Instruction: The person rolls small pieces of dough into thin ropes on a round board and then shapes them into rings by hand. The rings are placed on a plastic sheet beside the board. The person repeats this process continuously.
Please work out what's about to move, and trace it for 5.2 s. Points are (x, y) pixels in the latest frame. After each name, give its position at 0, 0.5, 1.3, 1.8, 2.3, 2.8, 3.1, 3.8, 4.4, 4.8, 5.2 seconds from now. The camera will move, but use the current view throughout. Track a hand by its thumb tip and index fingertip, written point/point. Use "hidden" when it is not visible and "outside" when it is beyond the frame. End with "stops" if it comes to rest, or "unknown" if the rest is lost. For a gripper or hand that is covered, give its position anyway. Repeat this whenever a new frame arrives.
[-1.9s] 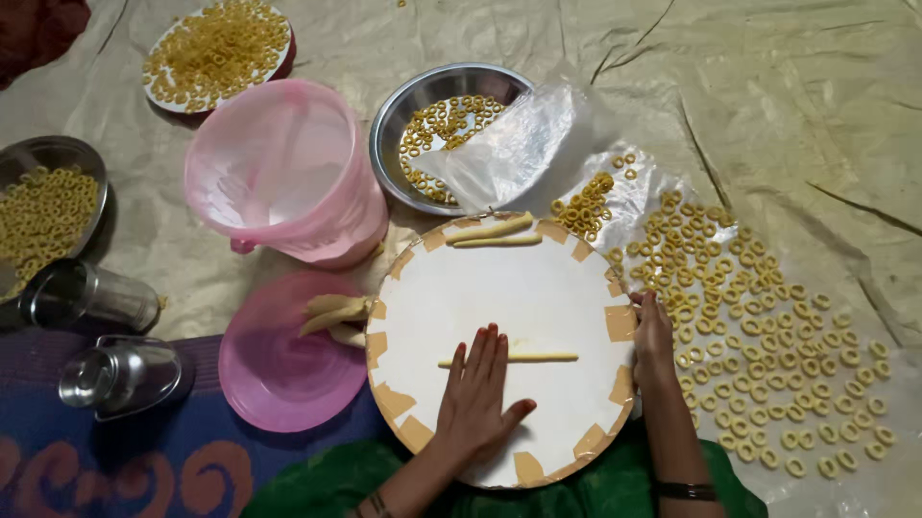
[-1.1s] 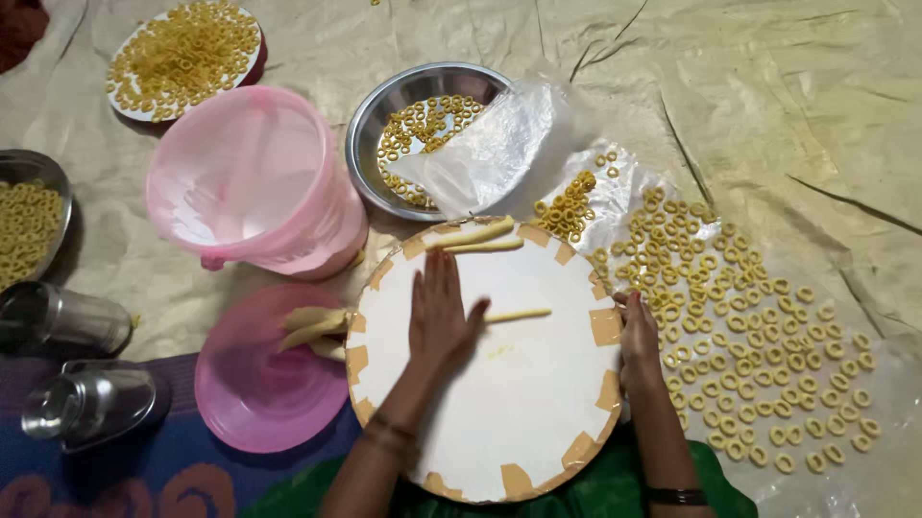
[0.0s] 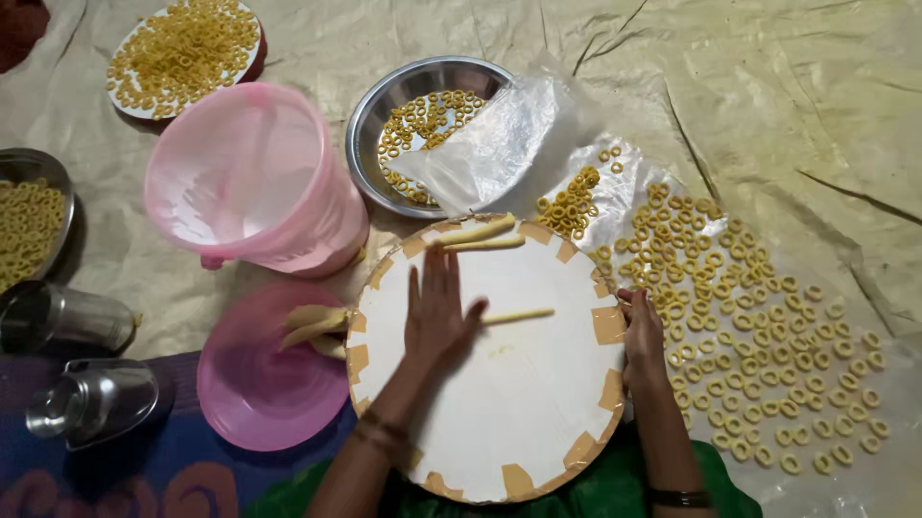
long thin dough rope: (483, 321) (488, 351) (489, 356) (485, 315) (495, 359) (496, 319) (501, 358) (503, 333) (501, 316) (509, 350) (506, 331)
left hand: (485, 299)/(448, 250) (497, 352)/(458, 298) (535, 393)/(495, 326) (558, 305)/(517, 251) (584, 412)/(543, 342) (579, 324)/(546, 266) (592, 426)/(559, 352) (602, 364)/(577, 300) (597, 306)/(566, 254) (617, 406)/(590, 335) (609, 346)/(582, 282)

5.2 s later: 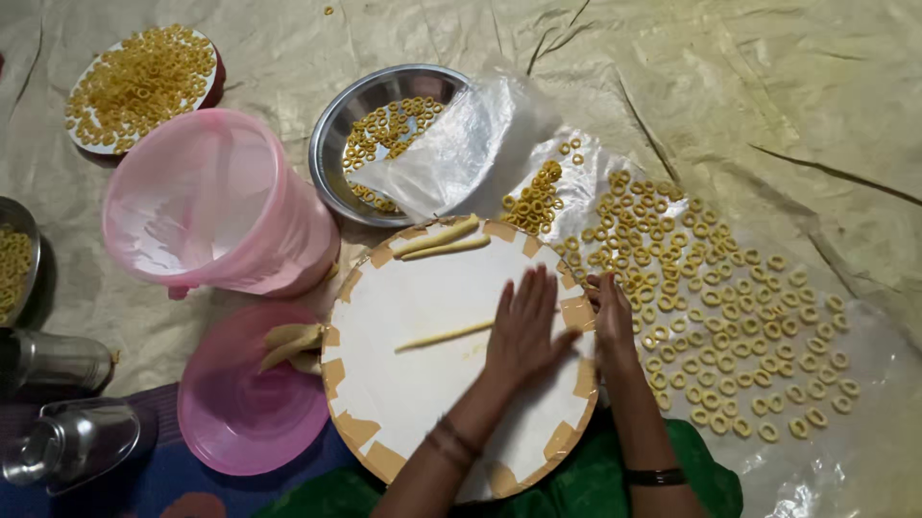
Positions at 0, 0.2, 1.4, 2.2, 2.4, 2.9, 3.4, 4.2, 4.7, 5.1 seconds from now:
long thin dough rope: (478, 328) (476, 318) (480, 352) (482, 339) (488, 338) (480, 314) (488, 346) (485, 355) (476, 310) (484, 355)
left hand: (579, 333)/(547, 273) (535, 303)/(490, 256) (494, 414)/(452, 349) (487, 392)/(442, 336) (487, 384)/(437, 334) (471, 326)/(425, 282) (478, 388)/(431, 339) (505, 418)/(457, 360) (498, 311)/(459, 265) (539, 415)/(499, 350)
right hand: (612, 275)/(589, 280) (616, 276)/(592, 279) (614, 276)/(591, 281) (616, 292)/(595, 293) (620, 301)/(604, 300) (626, 302)/(601, 303) (626, 301)/(604, 303) (626, 296)/(602, 301) stops

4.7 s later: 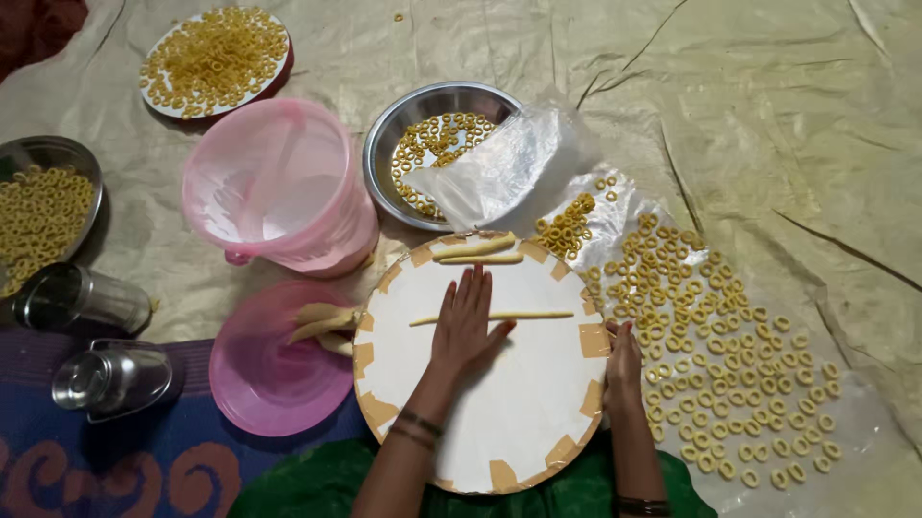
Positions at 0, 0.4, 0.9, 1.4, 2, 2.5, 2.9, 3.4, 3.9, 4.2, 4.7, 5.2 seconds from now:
long thin dough rope: (493, 317) (495, 359) (493, 316) (494, 355) (496, 346) (495, 327) (497, 344) (498, 326) (503, 363) (500, 353) (500, 346) (500, 337)
left hand: (513, 321)/(484, 272) (536, 422)/(509, 357) (546, 324)/(518, 270) (564, 401)/(538, 341) (568, 386)/(544, 326) (573, 337)/(548, 285) (581, 387)/(559, 330) (587, 337)/(562, 286) (593, 423)/(575, 363) (599, 376)/(583, 322) (597, 383)/(590, 329) (608, 368)/(592, 303)
right hand: (628, 324)/(606, 325) (627, 324)/(604, 324) (628, 323)/(603, 323) (626, 321)/(601, 321) (624, 319)/(598, 318) (622, 316)/(596, 315) (623, 314)/(596, 312) (628, 309)/(598, 306) (624, 311)/(596, 308) (631, 309)/(600, 305) (637, 308)/(602, 302) (642, 308)/(607, 302)

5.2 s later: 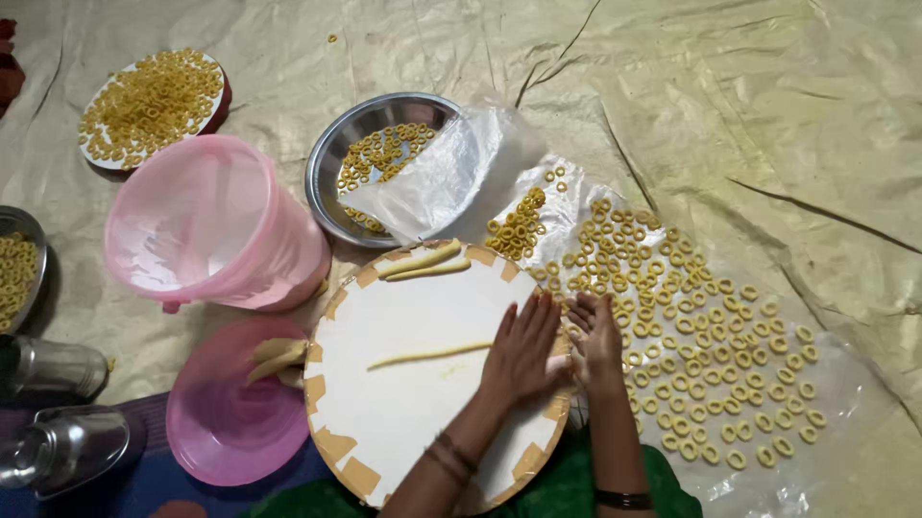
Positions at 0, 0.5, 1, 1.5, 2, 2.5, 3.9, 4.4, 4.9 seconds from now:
long thin dough rope: (464, 350) (470, 368) (463, 331) (468, 360) (463, 321) (470, 366) (459, 323) (468, 371) (459, 324)
left hand: (576, 366)/(552, 301) (544, 418)/(506, 356) (521, 325)/(481, 278) (523, 423)/(484, 359) (495, 318)/(458, 274) (504, 435)/(473, 373) (444, 325)/(405, 281) (460, 429)/(421, 368) (430, 319)/(389, 276)

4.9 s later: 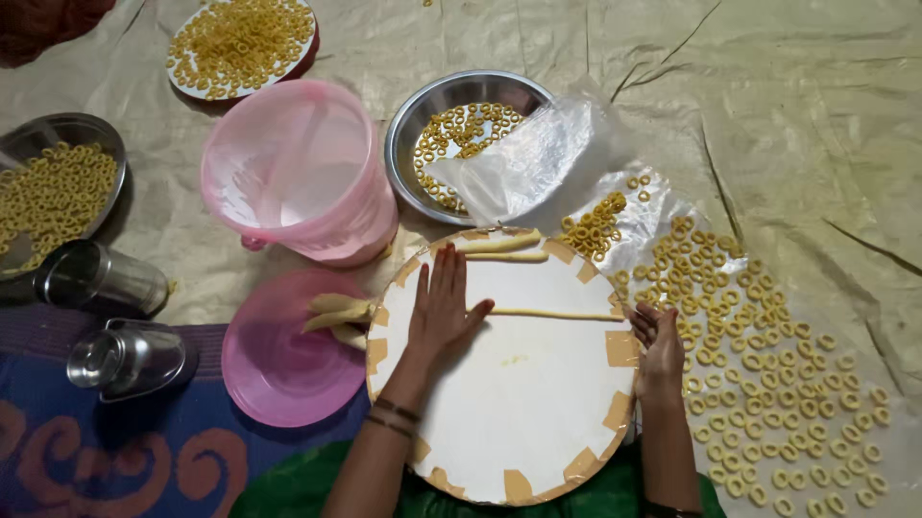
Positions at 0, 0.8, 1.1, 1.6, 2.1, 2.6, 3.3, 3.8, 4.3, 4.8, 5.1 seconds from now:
long thin dough rope: (520, 312) (522, 346) (522, 306) (530, 365) (532, 320) (547, 369) (550, 341) (531, 395) stops
left hand: (491, 302)/(456, 251) (488, 361)/(459, 304) (487, 296)/(452, 243) (518, 410)/(484, 345) (580, 326)/(542, 270) (591, 432)/(552, 363) (589, 390)/(567, 325) (599, 490)/(587, 427) outside/(585, 496) outside/(594, 516) outside
right hand: (676, 312)/(639, 307) (676, 312)/(638, 306) (676, 311)/(639, 305) (677, 311)/(639, 304) (680, 309)/(640, 302) (682, 310)/(642, 302) (686, 311)/(645, 302) (699, 328)/(662, 319) (727, 333)/(692, 326) (663, 343)/(649, 335) (635, 356)/(630, 342)

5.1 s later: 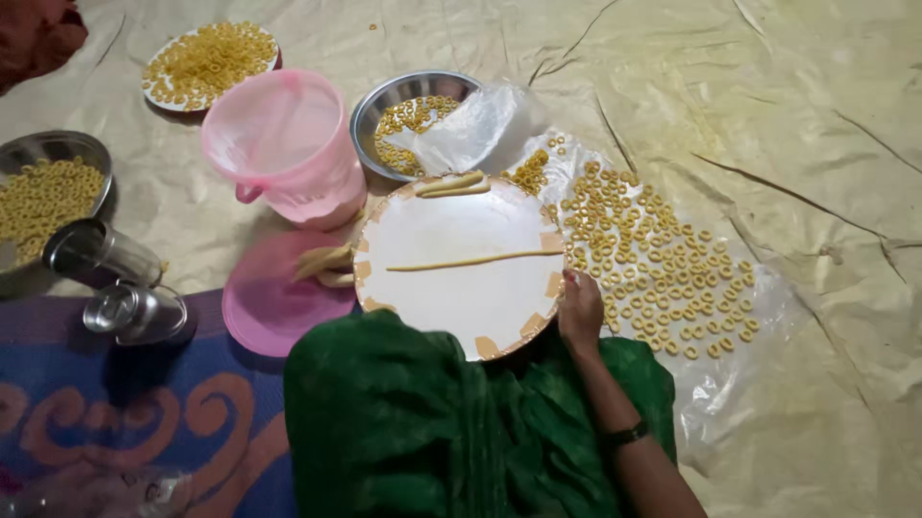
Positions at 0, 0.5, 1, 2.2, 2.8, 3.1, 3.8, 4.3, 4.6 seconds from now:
long thin dough rope: (475, 260) (475, 260) (415, 219) (447, 217) (436, 219) (423, 216) (417, 207) (414, 216) (409, 208)
left hand: (563, 449)/(557, 433) (406, 241)/(402, 234) (371, 224)/(383, 223) (379, 221)/(395, 221) (368, 222)/(386, 219) stops
right hand: (571, 277)/(567, 272) (548, 274)/(555, 255) (473, 248)/(472, 212) (522, 238)/(527, 196) (433, 291)/(442, 248) (432, 287)/(437, 249) (423, 269)/(427, 234) (416, 286)/(421, 247) (410, 283)/(414, 246)

